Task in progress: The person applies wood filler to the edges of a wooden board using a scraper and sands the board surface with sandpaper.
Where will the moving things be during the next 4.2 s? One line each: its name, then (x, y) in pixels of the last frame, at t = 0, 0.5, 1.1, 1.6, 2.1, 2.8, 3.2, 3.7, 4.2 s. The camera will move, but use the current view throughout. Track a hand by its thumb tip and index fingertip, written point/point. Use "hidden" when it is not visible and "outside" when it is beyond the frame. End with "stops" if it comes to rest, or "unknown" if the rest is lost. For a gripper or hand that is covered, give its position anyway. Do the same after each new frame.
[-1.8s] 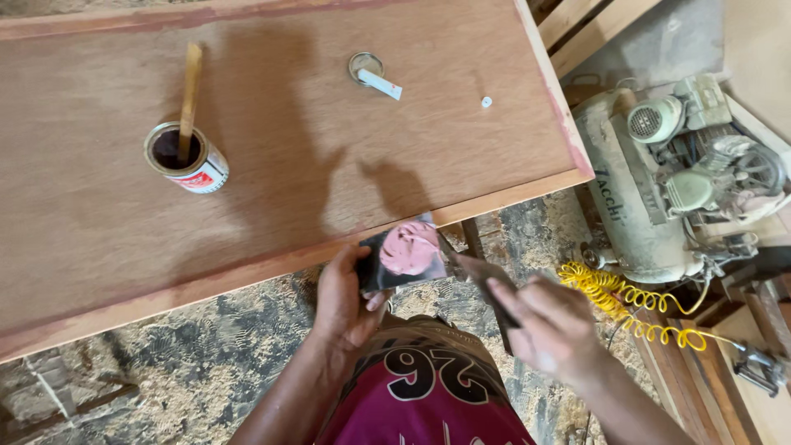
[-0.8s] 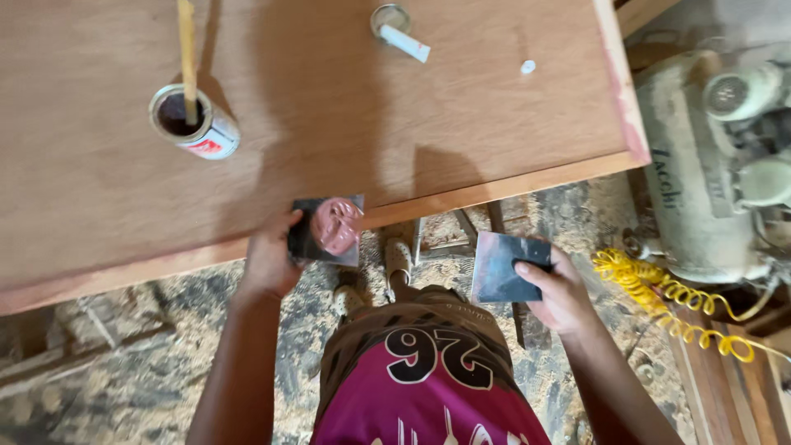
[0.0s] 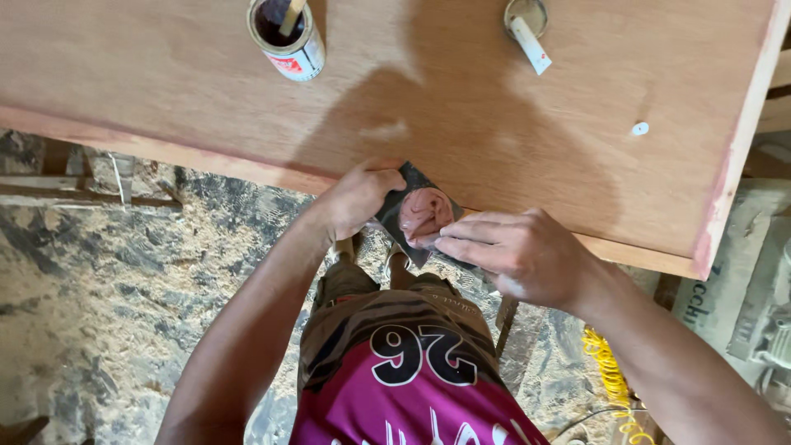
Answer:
metal scraper plate with pink filler: (419, 214) (393, 152) (324, 229) (350, 259) (364, 267) (375, 267) (374, 263) (356, 262) (355, 253)
dark metal scraper blade: (455, 251) (447, 232) (438, 198) (463, 215) (467, 224) (479, 229) (478, 230) (410, 215) (438, 217)
left hand: (402, 180)/(410, 174) (365, 134)/(377, 133) (305, 211)/(324, 204) (330, 241)/(344, 232) (346, 247)/(361, 240) (356, 249)/(370, 241) (354, 247)/(366, 238) (335, 249)/(348, 237) (334, 242)/(348, 231)
right hand: (490, 258)/(438, 242) (474, 221)/(436, 219) (447, 202)/(434, 192) (467, 226)/(447, 206) (471, 231)/(455, 208) (475, 243)/(466, 219) (479, 239)/(468, 215) (418, 229)/(406, 200) (445, 226)/(428, 201)

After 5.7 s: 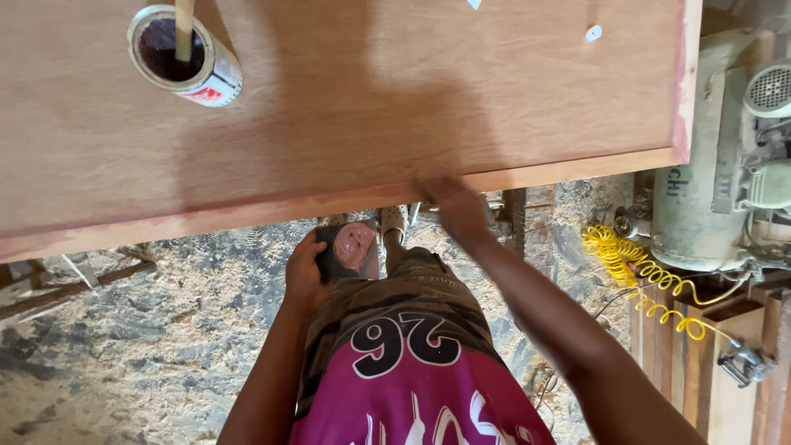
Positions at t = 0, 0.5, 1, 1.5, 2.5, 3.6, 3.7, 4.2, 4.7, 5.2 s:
metal scraper plate with pink filler: (346, 251) (346, 245) (376, 221) (424, 201) (355, 233) (356, 241) (356, 240) (364, 223) (400, 195) (450, 193)
dark metal scraper blade: (428, 192) (400, 225) (467, 205) (451, 222) (451, 196) (421, 212) (430, 206) (461, 192) (471, 201) (484, 203)
left hand: (320, 245)/(331, 228) (319, 237)/(329, 220) (351, 211)/(358, 200) (402, 189)/(408, 188) (333, 232)/(340, 219) (332, 240)/(337, 226) (332, 241)/(336, 227) (342, 219)/(349, 205) (379, 183)/(388, 181) (432, 166)/(436, 176)
right hand: (442, 206)/(417, 186) (416, 230)/(395, 210) (464, 214)/(449, 200) (467, 219)/(434, 213) (462, 205)/(439, 185) (436, 218)/(411, 193) (448, 212)/(427, 188) (467, 200)/(451, 180) (486, 210)/(467, 187) (509, 196)/(471, 198)

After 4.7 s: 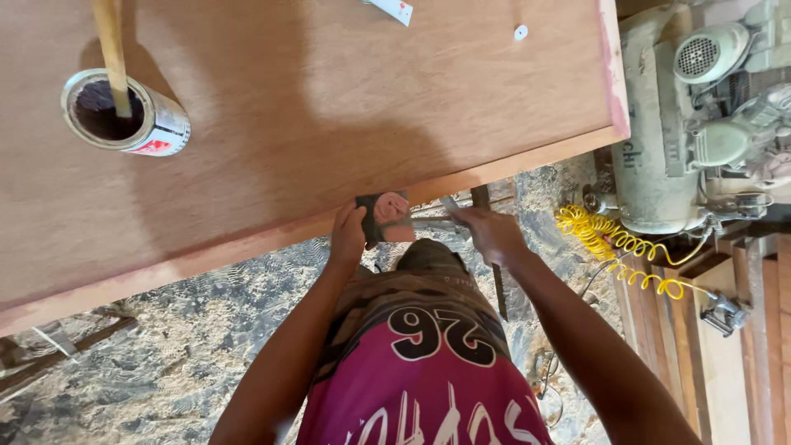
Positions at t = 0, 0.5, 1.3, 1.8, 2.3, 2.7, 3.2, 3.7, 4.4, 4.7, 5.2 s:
metal scraper plate with pink filler: (384, 218) (433, 210) (414, 177) (415, 221) (427, 218) (429, 223) (427, 222) (420, 226) (398, 236) (397, 233) (466, 209)
dark metal scraper blade: (455, 215) (470, 223) (495, 146) (487, 163) (501, 164) (516, 158) (481, 147) (507, 168) (450, 172) (467, 182) (564, 167)
left hand: (362, 209)/(370, 205) (412, 187)/(417, 196) (390, 177)/(395, 170) (392, 219)/(399, 212) (404, 216)/(410, 210) (406, 219)/(413, 211) (403, 222)/(409, 211) (397, 224)/(399, 215) (377, 232)/(377, 221) (373, 230)/(370, 220) (441, 201)/(444, 197)
right hand: (470, 221)/(449, 201) (493, 212)/(457, 220) (505, 146)/(485, 141) (498, 166)/(477, 153) (512, 171)/(491, 150) (521, 164)/(508, 149) (493, 152)/(480, 135) (519, 173)/(497, 152) (457, 187)/(443, 165) (476, 187)/(458, 167) (565, 169)/(547, 152)

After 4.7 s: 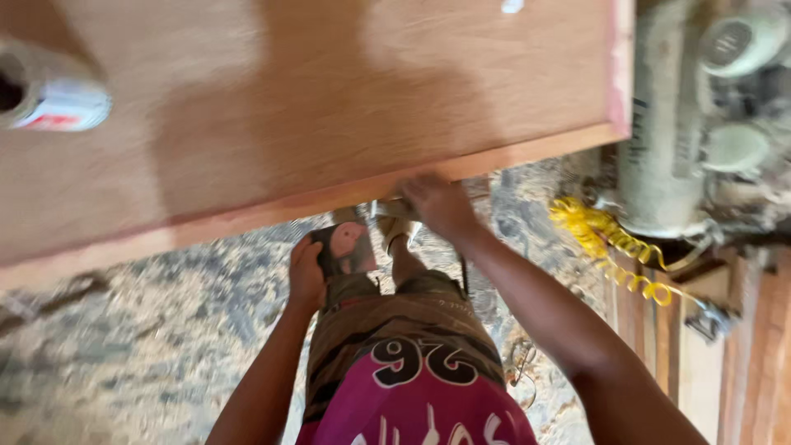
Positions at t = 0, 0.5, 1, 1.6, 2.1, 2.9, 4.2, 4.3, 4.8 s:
metal scraper plate with pink filler: (342, 248) (414, 227) (518, 190) (450, 121) (428, 184) (443, 209) (436, 224) stops
dark metal scraper blade: (408, 200) (509, 189) (586, 184) (528, 171) (484, 100) (492, 109) (448, 148) (469, 134) (456, 120)
left hand: (314, 246)/(315, 234) (386, 218)/(390, 213) (497, 175)/(499, 168) (422, 122)/(425, 118) (399, 184)/(406, 176) (417, 206)/(424, 197) (406, 225)/(405, 217) stops
right hand: (418, 205)/(397, 185) (510, 192)/(491, 172) (590, 192)/(566, 178) (546, 168)/(521, 175) (495, 100)/(476, 96) (510, 116)/(485, 99) (468, 150)/(445, 128) (479, 139)/(454, 119) (479, 136)/(448, 109)

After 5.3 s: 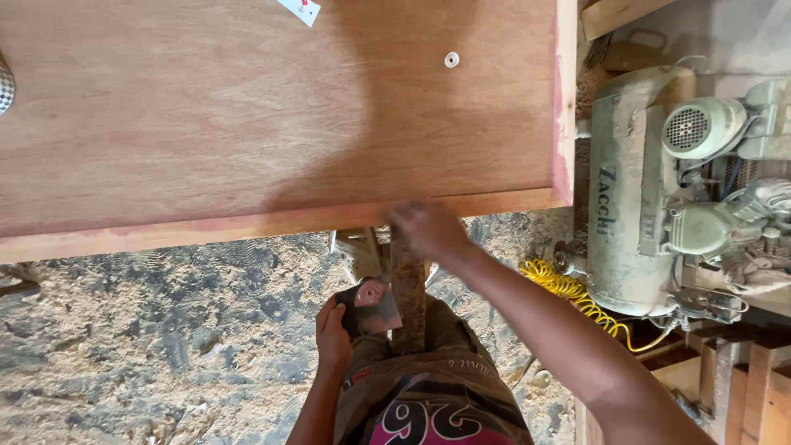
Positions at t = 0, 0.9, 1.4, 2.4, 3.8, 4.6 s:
metal scraper plate with pink filler: (368, 308) (373, 305) (374, 305) (373, 309) (434, 250) (368, 235)
dark metal scraper blade: (400, 220) (404, 229) (388, 208) (390, 207) (463, 256) (438, 213)
left hand: (339, 306)/(339, 294) (344, 304)/(343, 293) (344, 307)/(346, 295) (343, 311)/(344, 300) (415, 233)/(420, 231) (337, 231)/(348, 226)
right hand: (411, 227)/(386, 208) (423, 230)/(400, 211) (408, 219)/(384, 196) (411, 217)/(384, 194) (474, 260)/(450, 250) (459, 214)/(432, 202)

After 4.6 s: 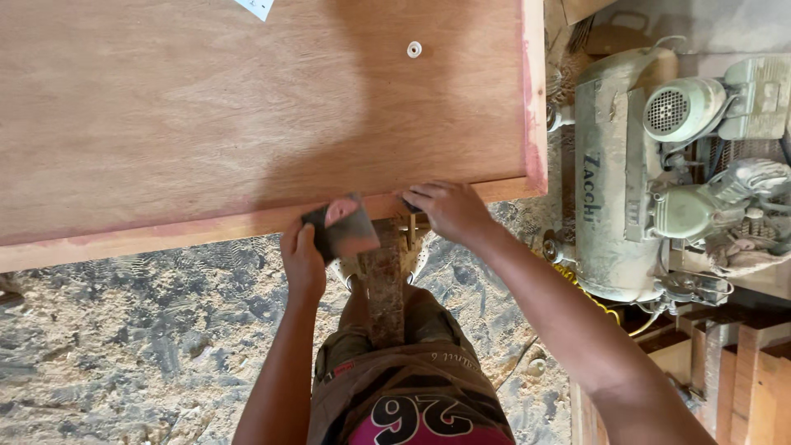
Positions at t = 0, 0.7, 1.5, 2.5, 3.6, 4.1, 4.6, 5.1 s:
metal scraper plate with pink filler: (341, 229) (352, 277) (365, 281) (347, 293) (346, 295) (353, 300) (396, 231) (465, 207)
dark metal scraper blade: (412, 203) (433, 204) (471, 214) (429, 202) (372, 194) (444, 194) (463, 202) (511, 188)
left hand: (309, 225)/(321, 220) (323, 273)/(336, 267) (336, 273)/(345, 268) (317, 291)/(320, 280) (313, 297)/(313, 288) (322, 300)/(322, 290) (368, 228)/(369, 219) (443, 197)/(445, 191)
right hand: (432, 203)/(405, 191) (451, 210)/(425, 198) (487, 217)/(464, 198) (440, 212)/(414, 200) (388, 208)/(369, 187) (459, 203)/(437, 183) (479, 212)/(454, 194) (518, 191)/(498, 177)

